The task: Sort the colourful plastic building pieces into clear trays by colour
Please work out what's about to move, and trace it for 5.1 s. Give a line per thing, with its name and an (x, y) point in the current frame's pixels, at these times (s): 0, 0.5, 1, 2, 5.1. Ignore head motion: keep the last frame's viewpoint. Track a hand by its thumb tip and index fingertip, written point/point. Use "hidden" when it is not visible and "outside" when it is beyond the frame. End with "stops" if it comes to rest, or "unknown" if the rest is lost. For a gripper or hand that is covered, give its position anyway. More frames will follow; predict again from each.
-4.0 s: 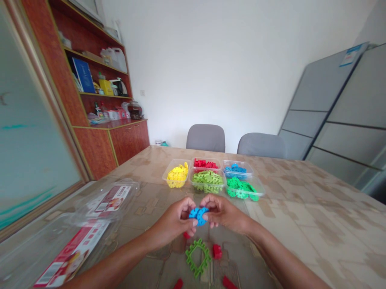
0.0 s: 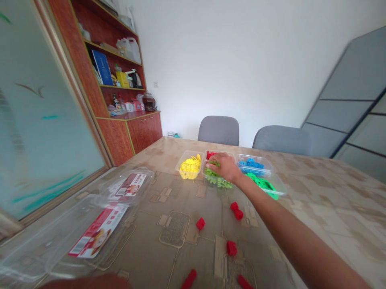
small red block: (200, 224) (200, 224) (204, 231) (212, 248) hidden
red double block: (236, 211) (236, 211) (236, 211) (228, 247) hidden
right hand: (208, 164)/(210, 163) (213, 171)/(208, 169) (235, 200)/(229, 193) (229, 258)/(223, 248) (250, 198)/(247, 204)

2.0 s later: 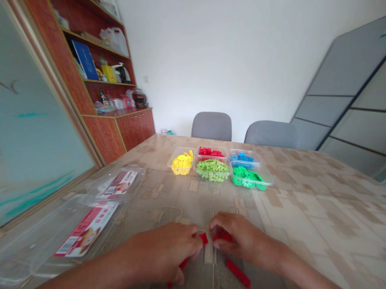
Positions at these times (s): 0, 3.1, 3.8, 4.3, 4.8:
left hand: (182, 285)/(192, 262) (189, 227)/(198, 224) unknown
right hand: (219, 246)/(213, 237) (239, 189)/(236, 195) (237, 218)/(232, 225) (236, 218)/(233, 225) (238, 214)/(236, 221)

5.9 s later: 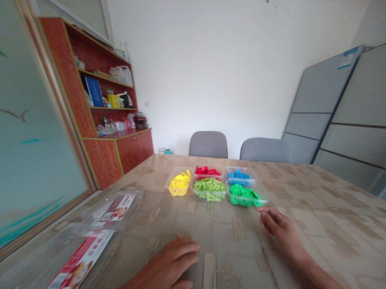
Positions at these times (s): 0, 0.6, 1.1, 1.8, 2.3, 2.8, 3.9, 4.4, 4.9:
clear tray of dark green pieces: (246, 195) (246, 195) (246, 195) (254, 205) (231, 252) (216, 258) (223, 269) stops
clear lid with pink-red label: (81, 259) (81, 259) (81, 259) (81, 259) (81, 259) (81, 259) (84, 268) outside (123, 288)
left hand: outside/(205, 262) outside/(226, 253) (245, 228)/(243, 205) (241, 221)/(232, 200) (209, 231)/(208, 210) (183, 234)/(194, 214) (79, 242)/(82, 223) (67, 260)/(74, 233) unknown
right hand: (260, 211)/(257, 213) (275, 198)/(271, 197) (263, 183)/(261, 184) (273, 196)/(269, 190) (257, 234)/(251, 219) (239, 237)/(233, 235) (236, 228)/(230, 229) (235, 228)/(230, 229) (242, 225)/(236, 222)

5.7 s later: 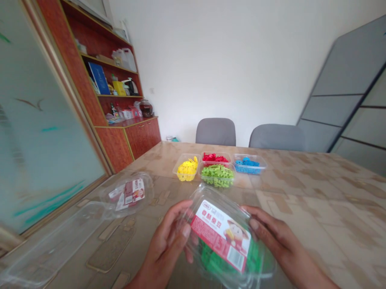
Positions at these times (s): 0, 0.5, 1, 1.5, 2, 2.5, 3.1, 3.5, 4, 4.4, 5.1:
clear lid with pink-red label: (222, 234) (230, 246) (234, 243) (234, 241) (234, 241) (232, 242) (232, 243) (232, 244) (233, 245) (233, 245) (236, 247)
left hand: (188, 224)/(189, 205) (195, 228)/(200, 222) (201, 235)/(200, 214) (202, 231)/(202, 220) (204, 228)/(204, 222) (206, 213)/(199, 226) (205, 217)/(197, 226) (201, 214)/(196, 226) (202, 216)/(200, 224) (199, 215)/(199, 222) outside/(236, 244)
right hand: (249, 221)/(237, 212) (250, 216)/(242, 212) (246, 211)/(243, 214) (245, 208)/(243, 216) (244, 207)/(244, 216) (244, 207)/(245, 217) (243, 208)/(241, 210) (244, 209)/(240, 208) (245, 207)/(241, 210) (247, 205)/(241, 213) (247, 224)/(238, 221)

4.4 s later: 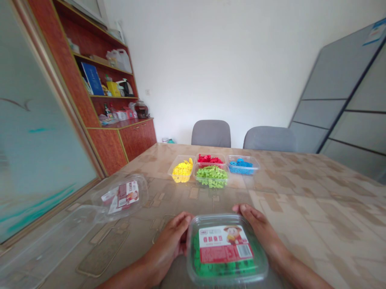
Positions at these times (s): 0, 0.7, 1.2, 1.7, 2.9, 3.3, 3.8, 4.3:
clear tray of dark green pieces: (226, 252) (226, 252) (226, 252) (226, 252) (216, 220) (215, 220) (232, 248) (251, 238)
clear lid with pink-red label: (226, 244) (228, 245) (226, 247) (223, 248) (215, 214) (215, 213) (233, 241) (250, 230)
left hand: (193, 215)/(193, 223) outside/(228, 243) outside/(231, 249) outside/(231, 248) (200, 221)/(187, 200) (198, 222)/(186, 199) (208, 244)/(206, 210) (239, 260)/(238, 215)
right hand: (239, 204)/(234, 213) (239, 223)/(231, 220) (235, 236)/(230, 214) (236, 244)/(226, 218) (241, 216)/(241, 218) (241, 216)/(239, 216) (237, 287)/(224, 226) (265, 263)/(237, 215)

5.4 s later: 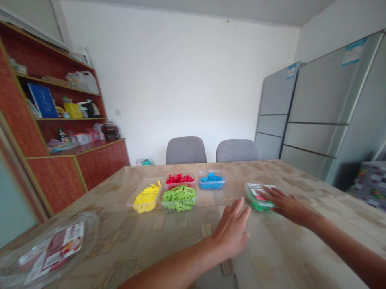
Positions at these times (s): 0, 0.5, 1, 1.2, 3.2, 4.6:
clear tray of dark green pieces: (263, 198) (278, 198) (294, 197) stops
clear lid with pink-red label: (263, 193) (278, 192) (294, 191) stops
clear tray of lime green pieces: (179, 197) (179, 197) (179, 197) (179, 197) (154, 285) outside
clear lid with dark red label: (49, 248) (49, 248) (49, 248) (49, 248) (42, 240) (166, 280)
left hand: (249, 236)/(251, 208) (265, 285)/(267, 252) unknown

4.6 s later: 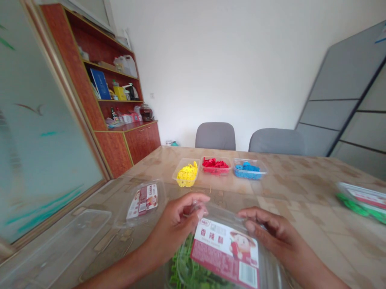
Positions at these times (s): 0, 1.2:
clear lid with dark red label: (226, 251) (206, 251)
left hand: (203, 211)/(209, 202) (182, 223)/(184, 228)
right hand: (244, 222)/(236, 223) (228, 217)/(227, 226)

